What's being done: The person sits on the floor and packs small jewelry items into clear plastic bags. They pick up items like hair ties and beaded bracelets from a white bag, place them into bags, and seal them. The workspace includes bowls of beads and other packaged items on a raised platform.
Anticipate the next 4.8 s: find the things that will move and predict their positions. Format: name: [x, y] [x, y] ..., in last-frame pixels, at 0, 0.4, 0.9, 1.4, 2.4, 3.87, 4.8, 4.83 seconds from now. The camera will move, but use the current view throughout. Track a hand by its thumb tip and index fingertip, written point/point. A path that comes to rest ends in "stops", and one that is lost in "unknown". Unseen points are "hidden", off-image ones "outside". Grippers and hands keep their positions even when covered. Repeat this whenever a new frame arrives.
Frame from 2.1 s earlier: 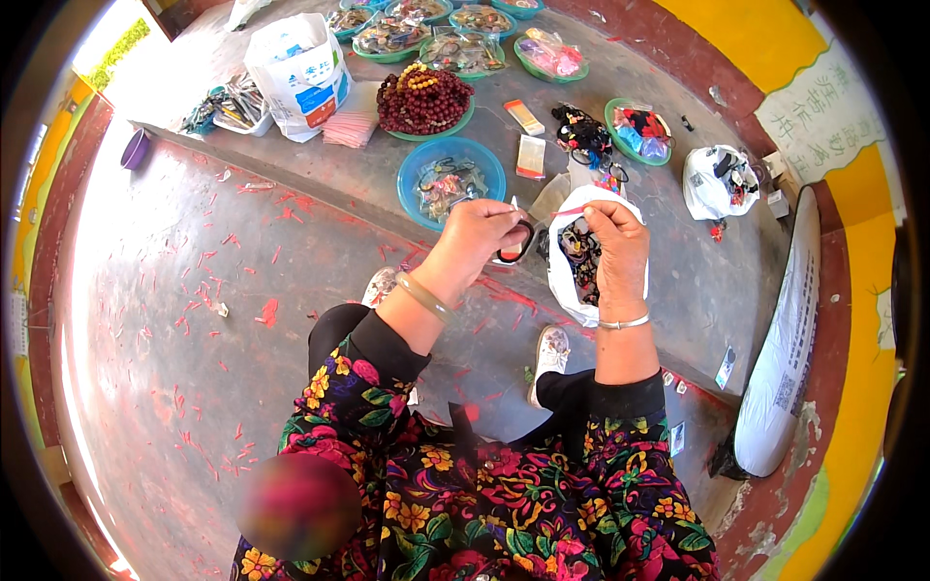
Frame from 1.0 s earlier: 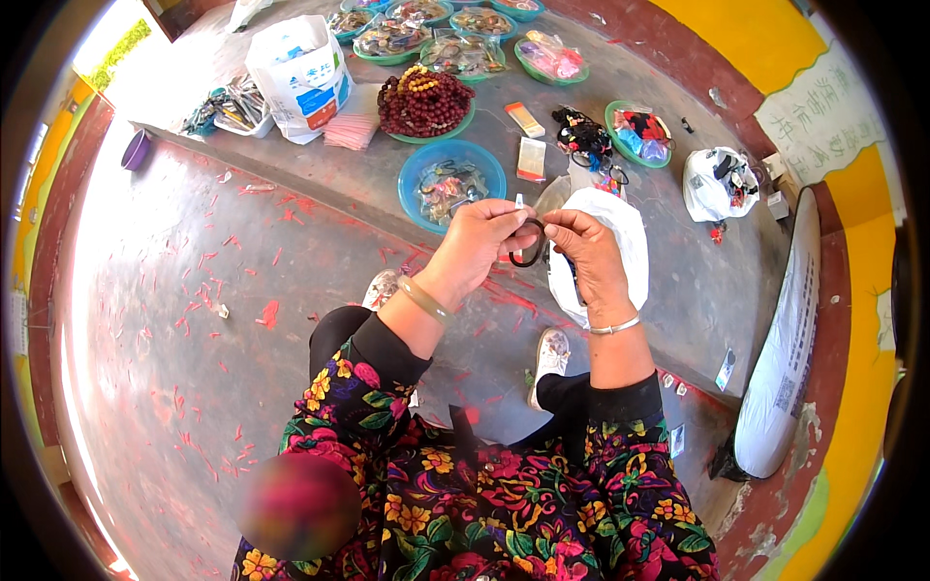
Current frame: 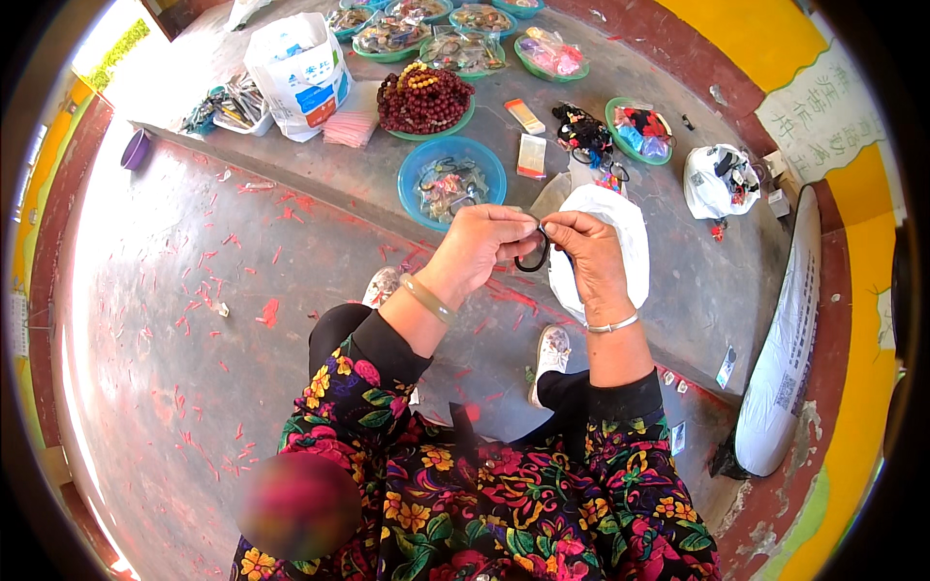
left hand: [524, 222]/[531, 223] [526, 221]/[534, 224] [525, 223]/[536, 228] [518, 218]/[536, 224] [521, 212]/[533, 214] [545, 232]/[543, 230] stops
right hand: [549, 228]/[545, 220] [547, 229]/[542, 221] [549, 237]/[542, 222] [553, 240]/[543, 230] [571, 225]/[561, 204] [552, 233]/[553, 234] stops

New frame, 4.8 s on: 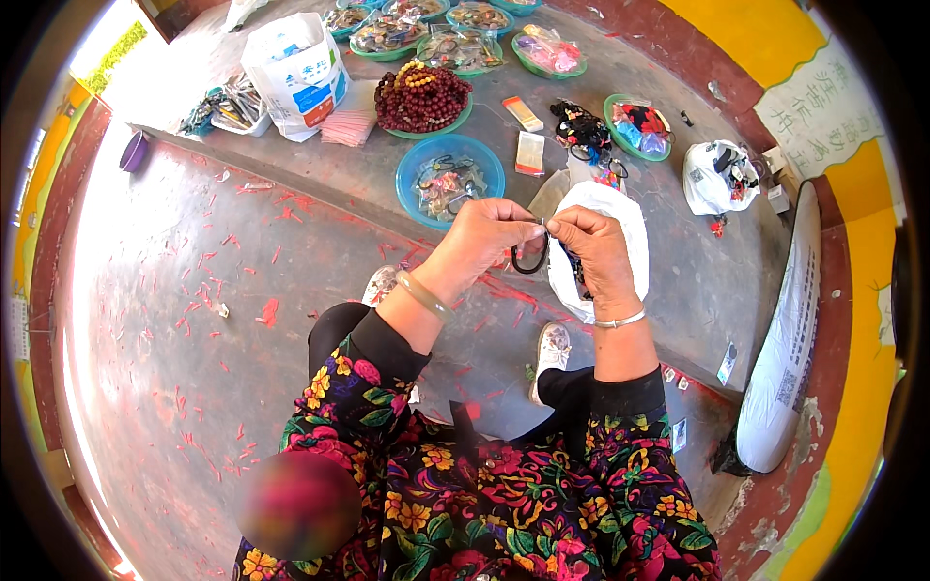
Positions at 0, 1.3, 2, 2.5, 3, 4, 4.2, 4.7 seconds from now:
black hair tie in clear bag: [529, 251] [529, 249] [531, 253] [534, 248] [534, 246] [528, 220] [525, 221] [458, 205]
left hand: [538, 226]/[538, 229] [529, 210]/[536, 218] [536, 229]/[536, 231] [529, 214]/[534, 218] [527, 206]/[533, 215] [512, 189]/[519, 202] [509, 192]/[516, 208] [537, 238]/[526, 230]
right hand: [550, 228]/[550, 228] [552, 223]/[548, 225] [550, 222]/[547, 225] [556, 221]/[550, 224] [560, 214]/[553, 219] [564, 224]/[560, 225] [561, 226]/[556, 227] [543, 264]/[543, 265]

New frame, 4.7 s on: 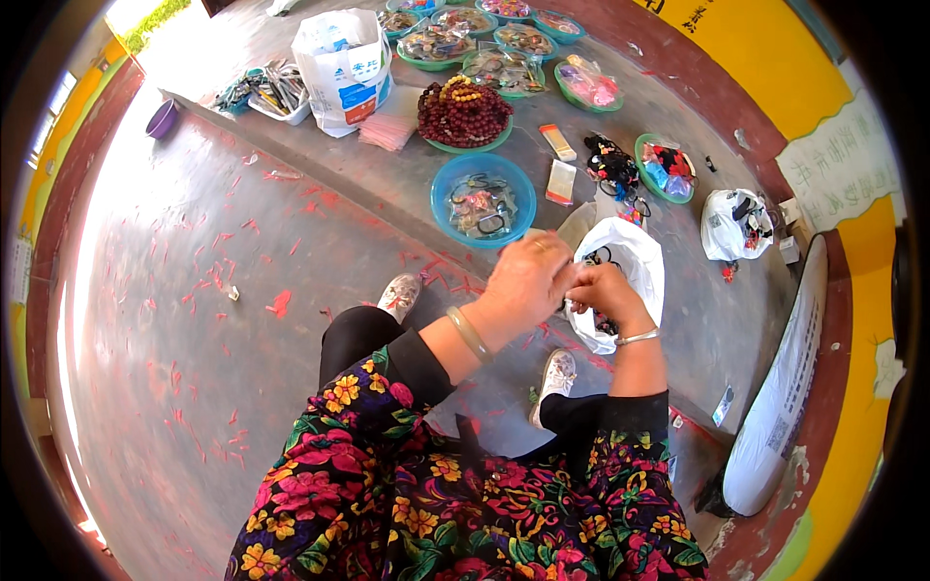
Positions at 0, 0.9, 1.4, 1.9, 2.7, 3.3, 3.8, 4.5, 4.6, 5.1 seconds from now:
stack of red-edged plastic bags: [568, 278] [568, 278] [546, 247] [534, 244] [571, 256] [610, 274] [589, 272] [592, 293] [595, 299] [553, 313]
single clear bag with red strip: hidden hidden hidden hidden hidden hidden hidden [578, 279] [584, 283] [628, 282]
left hand: [575, 267]/[566, 258] [468, 169]/[489, 179] [479, 178]/[500, 191] [485, 184]/[501, 197] [560, 232]/[567, 227] [582, 269]/[587, 258] [566, 260]/[574, 244] [577, 308]/[590, 280] [576, 314]/[591, 286] [535, 310]/[541, 299]
right hand: [571, 292]/[571, 293] [582, 229]/[574, 231] [534, 269]/[546, 270] [532, 266]/[545, 269] [568, 264]/[566, 268] [597, 251]/[595, 263] [591, 256]/[595, 251] [602, 257]/[596, 257] [610, 258]/[601, 259] [675, 267]/[665, 268]

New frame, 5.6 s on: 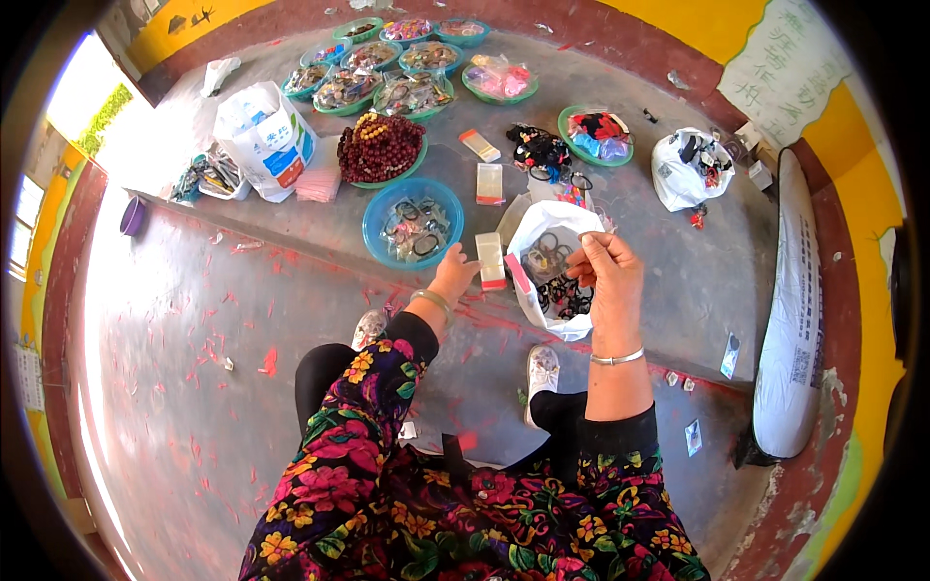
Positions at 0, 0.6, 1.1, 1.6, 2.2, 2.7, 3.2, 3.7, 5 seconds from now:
single clear bag with red strip: [542, 259] [478, 239] [494, 251] [501, 253] [498, 251] [495, 250] [487, 259] [488, 263] [495, 258]
left hand: [481, 264]/[479, 253] [478, 249]/[491, 249] [493, 269]/[498, 275] [492, 274]/[495, 273] [493, 275]/[498, 270] [488, 276]/[494, 267] [474, 255]/[485, 253] [485, 262]/[498, 267] [482, 260]/[487, 251]
right hand: [593, 239]/[586, 240] [524, 258]/[520, 254] [514, 281]/[510, 277] [510, 279]/[510, 277] [508, 276]/[510, 275] [502, 275]/[508, 276] [496, 280]/[513, 281] [497, 276]/[505, 271] [508, 274]/[517, 278]

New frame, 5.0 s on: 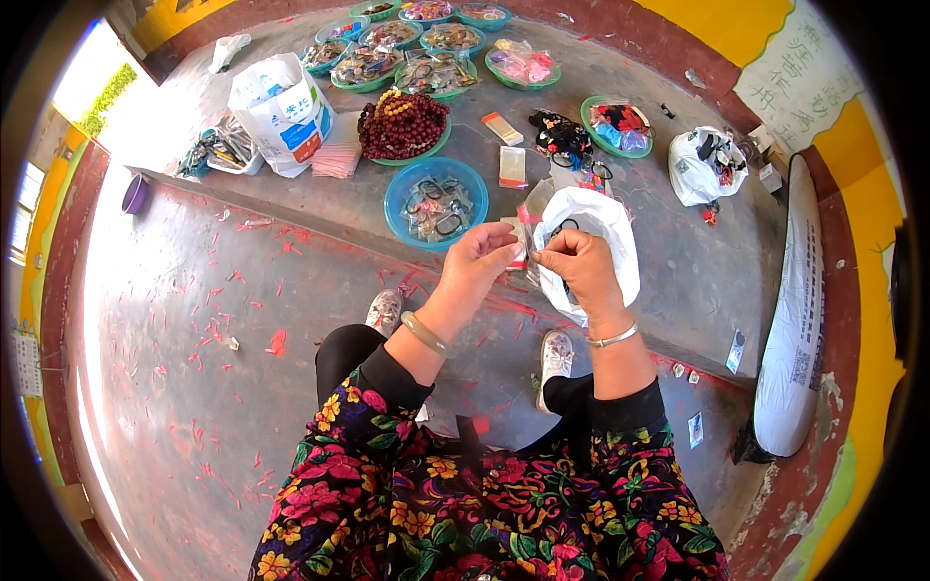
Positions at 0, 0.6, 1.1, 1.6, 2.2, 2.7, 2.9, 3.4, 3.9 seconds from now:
single clear bag with red strip: [525, 241] [515, 256] [509, 263] [525, 250] [518, 246] [519, 260] [516, 265] [519, 269] [508, 280]
left hand: [513, 243]/[515, 233] [497, 238]/[507, 237] [490, 235]/[496, 238] [502, 239]/[507, 239] [498, 236]/[504, 242] [506, 256]/[502, 259] [506, 269]/[500, 266] [511, 264]/[507, 266] [504, 273]/[500, 264]
right hand: [537, 257]/[546, 262] [539, 257]/[538, 249] [539, 249]/[549, 220] [551, 235]/[543, 242] [555, 234]/[547, 238] [535, 259]/[534, 239] [531, 269]/[526, 260] [530, 265]/[525, 262] [521, 283]/[514, 269]

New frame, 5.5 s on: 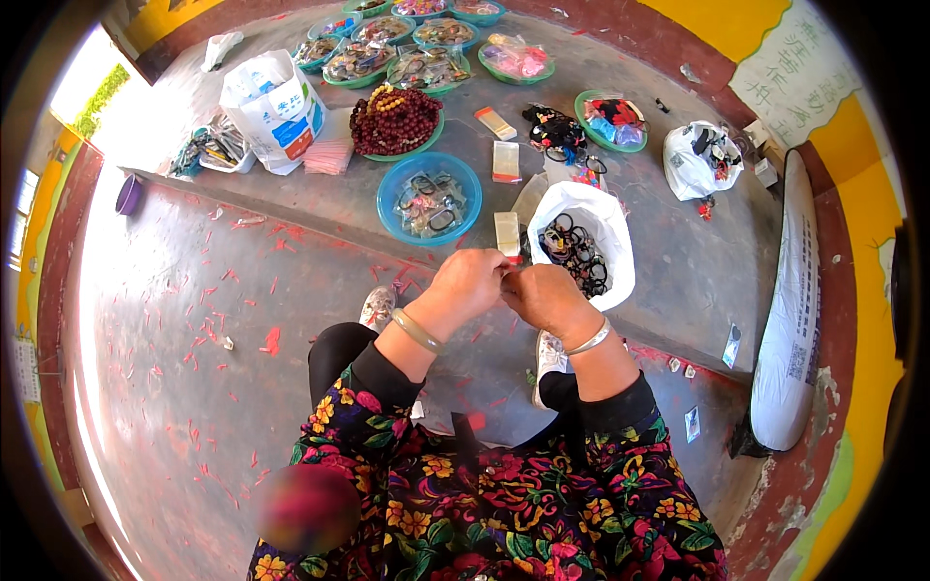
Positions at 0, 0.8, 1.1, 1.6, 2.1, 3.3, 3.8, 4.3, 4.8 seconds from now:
single clear bag with red strip: [507, 273] [515, 259] [514, 250] [516, 256] [521, 256] [498, 251] [478, 230] [495, 239] [503, 244]
left hand: [500, 269]/[504, 270] [501, 259]/[501, 250] [502, 253]/[510, 248] [509, 263]/[518, 248] [516, 264]/[525, 249] [493, 241]/[501, 238] [481, 234]/[485, 227] [497, 242]/[499, 239] [499, 242]/[510, 237]
right hand: [511, 295]/[513, 291] [536, 246]/[527, 256] [535, 248]/[520, 247] [532, 252]/[520, 258] [533, 248]/[520, 267] [510, 269]/[510, 266] [597, 202]/[588, 197] [558, 243]/[562, 237] [569, 238]/[571, 240]

